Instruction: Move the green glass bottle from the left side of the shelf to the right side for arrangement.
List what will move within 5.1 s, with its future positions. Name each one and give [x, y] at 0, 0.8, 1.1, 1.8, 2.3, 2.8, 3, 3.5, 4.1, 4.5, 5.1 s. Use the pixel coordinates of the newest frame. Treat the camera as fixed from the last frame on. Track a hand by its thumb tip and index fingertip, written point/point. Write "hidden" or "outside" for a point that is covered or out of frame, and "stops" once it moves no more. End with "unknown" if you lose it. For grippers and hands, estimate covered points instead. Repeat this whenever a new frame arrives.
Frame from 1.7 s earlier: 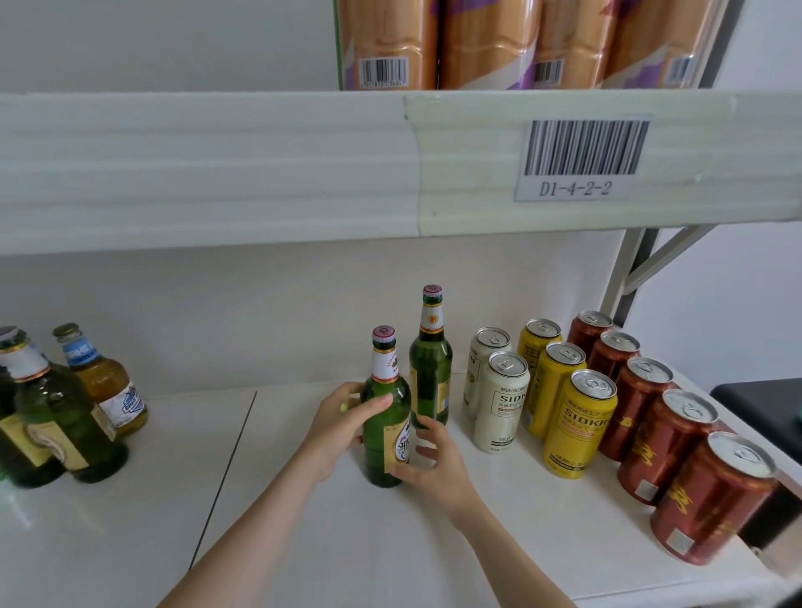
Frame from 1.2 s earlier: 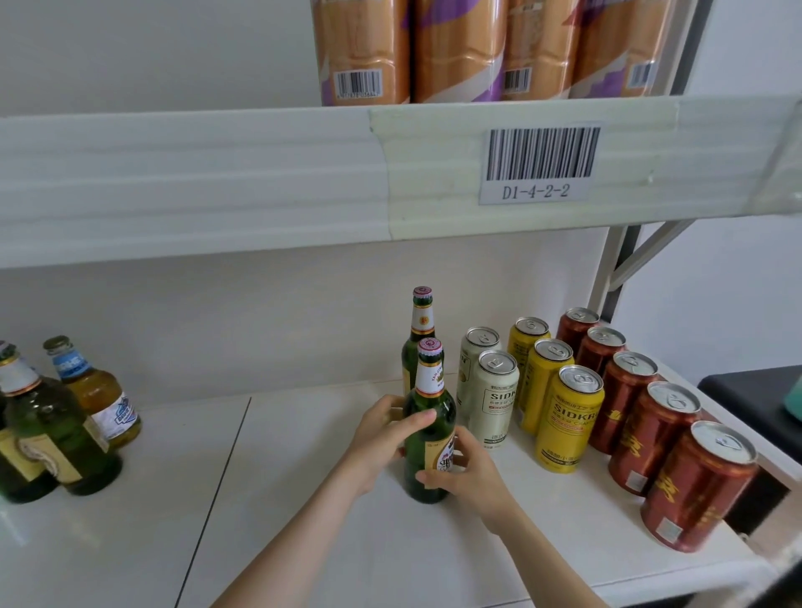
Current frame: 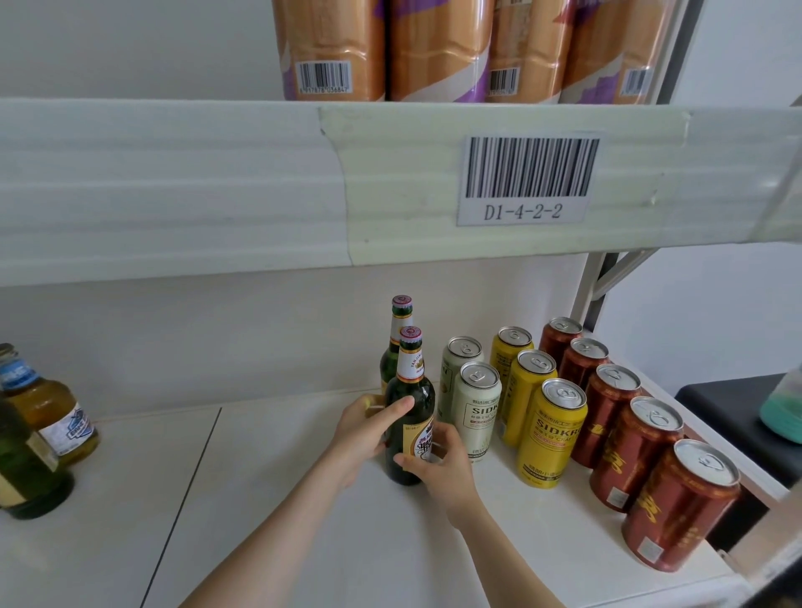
green glass beer bottle: [20, 458] [20, 458] [20, 458] [20, 458] [20, 458] [20, 458] [20, 458] [12, 439] [2, 456] [3, 484] outside
left hand: [411, 398]/[401, 403] [342, 501]/[333, 479] [301, 581]/[296, 526] outside outside outside outside outside outside outside outside
right hand: [395, 457]/[422, 429] [432, 512]/[460, 466] [408, 575]/[437, 507] outside outside outside/[1, 479] outside/[10, 434] outside/[15, 426] outside outside outside

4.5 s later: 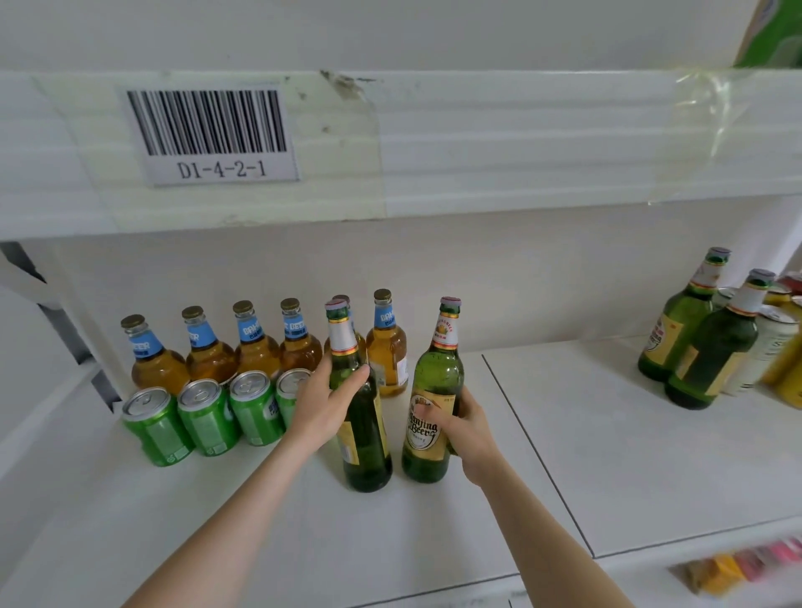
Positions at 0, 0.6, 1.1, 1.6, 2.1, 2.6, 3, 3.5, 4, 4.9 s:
green glass beer bottle: [435, 396] [477, 450] [532, 553] outside outside outside outside [782, 386] [765, 374] [759, 369]
green glass beer bottle: [355, 404] [362, 490] [382, 600] outside outside outside [769, 440] [738, 406] [762, 402] [753, 413]
left hand: [368, 365]/[355, 345] [356, 431]/[349, 420] [384, 528]/[377, 524] outside/[540, 590] outside outside [796, 391]/[758, 387] [759, 374]/[729, 368] [796, 379]/[743, 371] [785, 400]/[717, 384]
right hand: [416, 409]/[427, 384] [465, 449]/[469, 439] [515, 554]/[519, 529] outside outside outside outside [777, 412]/[772, 379] [753, 400]/[761, 366] [756, 476]/[738, 423]

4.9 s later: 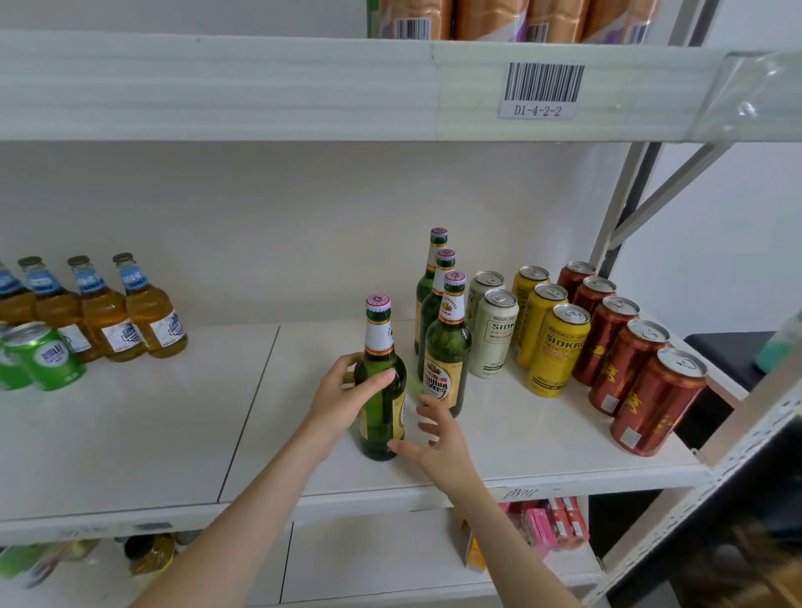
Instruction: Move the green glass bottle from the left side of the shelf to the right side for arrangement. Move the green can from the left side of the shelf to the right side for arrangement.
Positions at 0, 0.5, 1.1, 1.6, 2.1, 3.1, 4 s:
green glass beer bottle: [380, 382] [398, 407] [462, 402] [459, 385] stops
left hand: [394, 370]/[376, 355] [415, 393]/[390, 390] [483, 390]/[452, 387] [476, 377]/[446, 380] [467, 374]/[448, 377] [316, 524]/[305, 508] outside
right hand: [387, 442]/[415, 396] [388, 459]/[409, 416] [448, 450]/[467, 411] [445, 432]/[464, 395] [446, 432]/[471, 400] [408, 540]/[438, 478] outside/[91, 560]

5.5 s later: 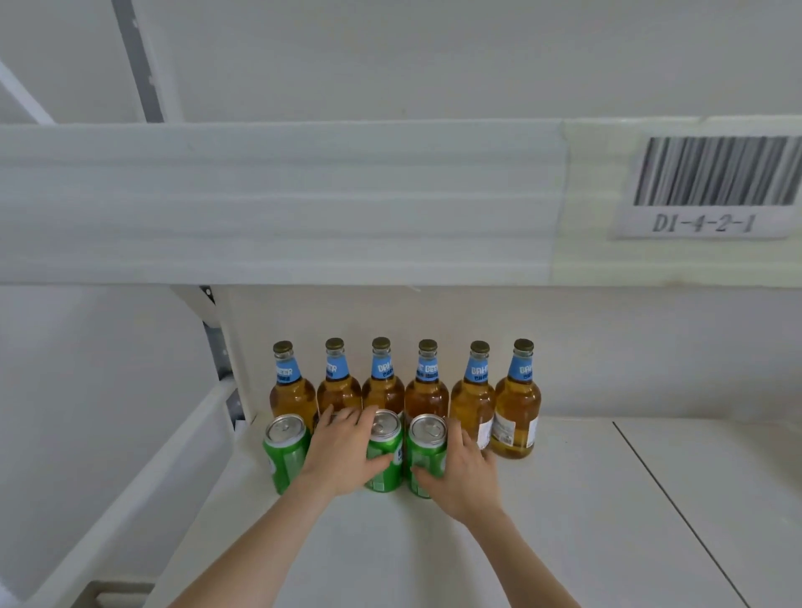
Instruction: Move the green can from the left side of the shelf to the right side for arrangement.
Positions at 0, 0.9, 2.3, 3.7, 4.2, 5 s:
green can: [427, 454] [462, 489] outside outside outside outside
green can: [383, 451] [393, 479] outside outside outside outside
left hand: [395, 450]/[379, 403] [407, 476]/[387, 433] outside/[691, 579] outside outside/[765, 425] [800, 461]/[763, 440]
right hand: [412, 460]/[442, 414] [446, 488]/[469, 454] outside outside outside outside

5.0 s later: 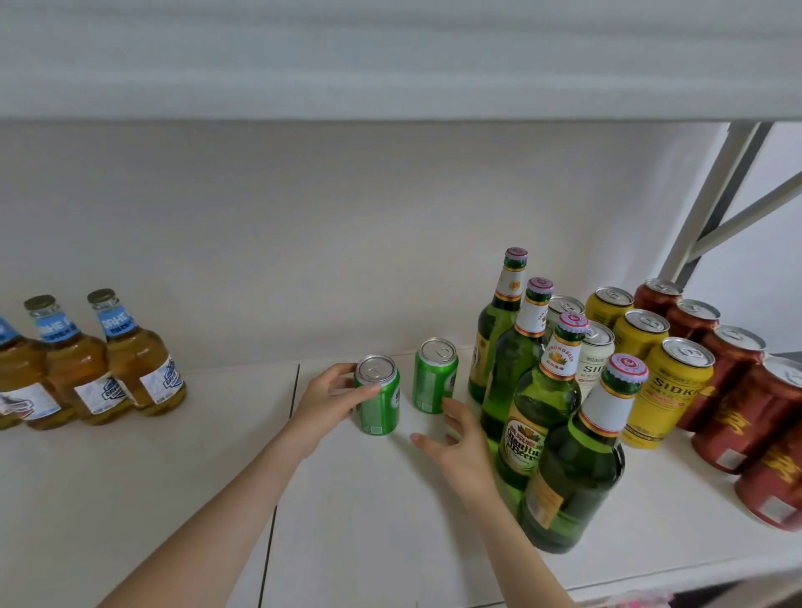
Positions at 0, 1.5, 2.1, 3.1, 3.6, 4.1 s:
green can: [377, 395] [445, 417] [446, 411] stops
left hand: [379, 387]/[368, 371] [449, 408]/[436, 398] [452, 404]/[438, 395] [280, 532]/[273, 493] outside/[98, 562] outside
right hand: [412, 435]/[440, 401] [438, 437]/[460, 412] [438, 433]/[461, 408] [363, 553]/[400, 483] outside/[262, 525] outside/[112, 523]

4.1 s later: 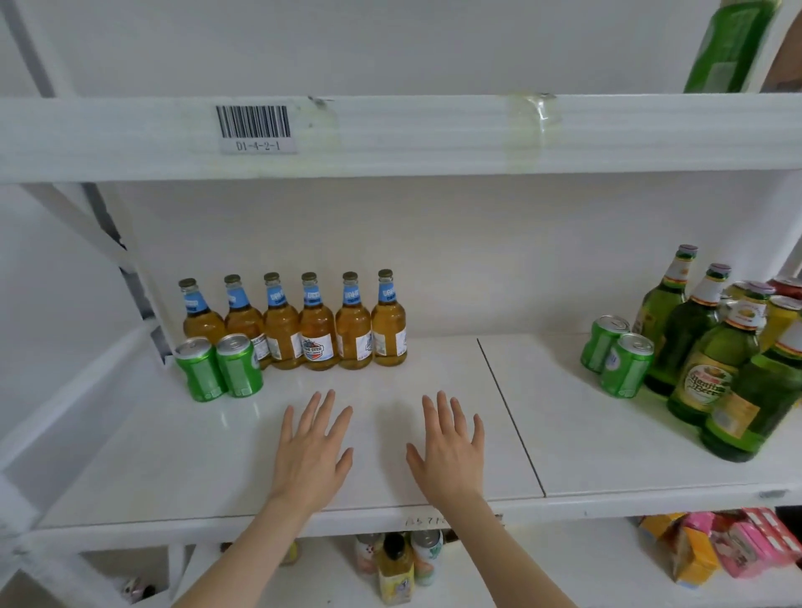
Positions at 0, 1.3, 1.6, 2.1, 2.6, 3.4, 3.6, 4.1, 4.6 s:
green can: [239, 365] [238, 365] [239, 365] [235, 388] [232, 427] [375, 471] [431, 479] [533, 448] [657, 435]
green can: [200, 369] [191, 365] [195, 367] [176, 391] [151, 432] [284, 477] [341, 480] [457, 433] [587, 416]
left hand: [342, 465]/[339, 422] [190, 367]/[184, 343] [205, 364]/[201, 346] [189, 382]/[182, 373] [165, 410]/[160, 409] [299, 450]/[286, 444] [355, 451]/[338, 445] [471, 411]/[446, 404] [601, 399]/[571, 390]
right hand: [406, 461]/[429, 415] [227, 371]/[261, 340] [220, 373]/[248, 345] [216, 388]/[245, 370] [215, 422]/[243, 410] [353, 472]/[386, 449] [411, 481]/[440, 455] [515, 448]/[537, 430] [642, 433]/[657, 418]

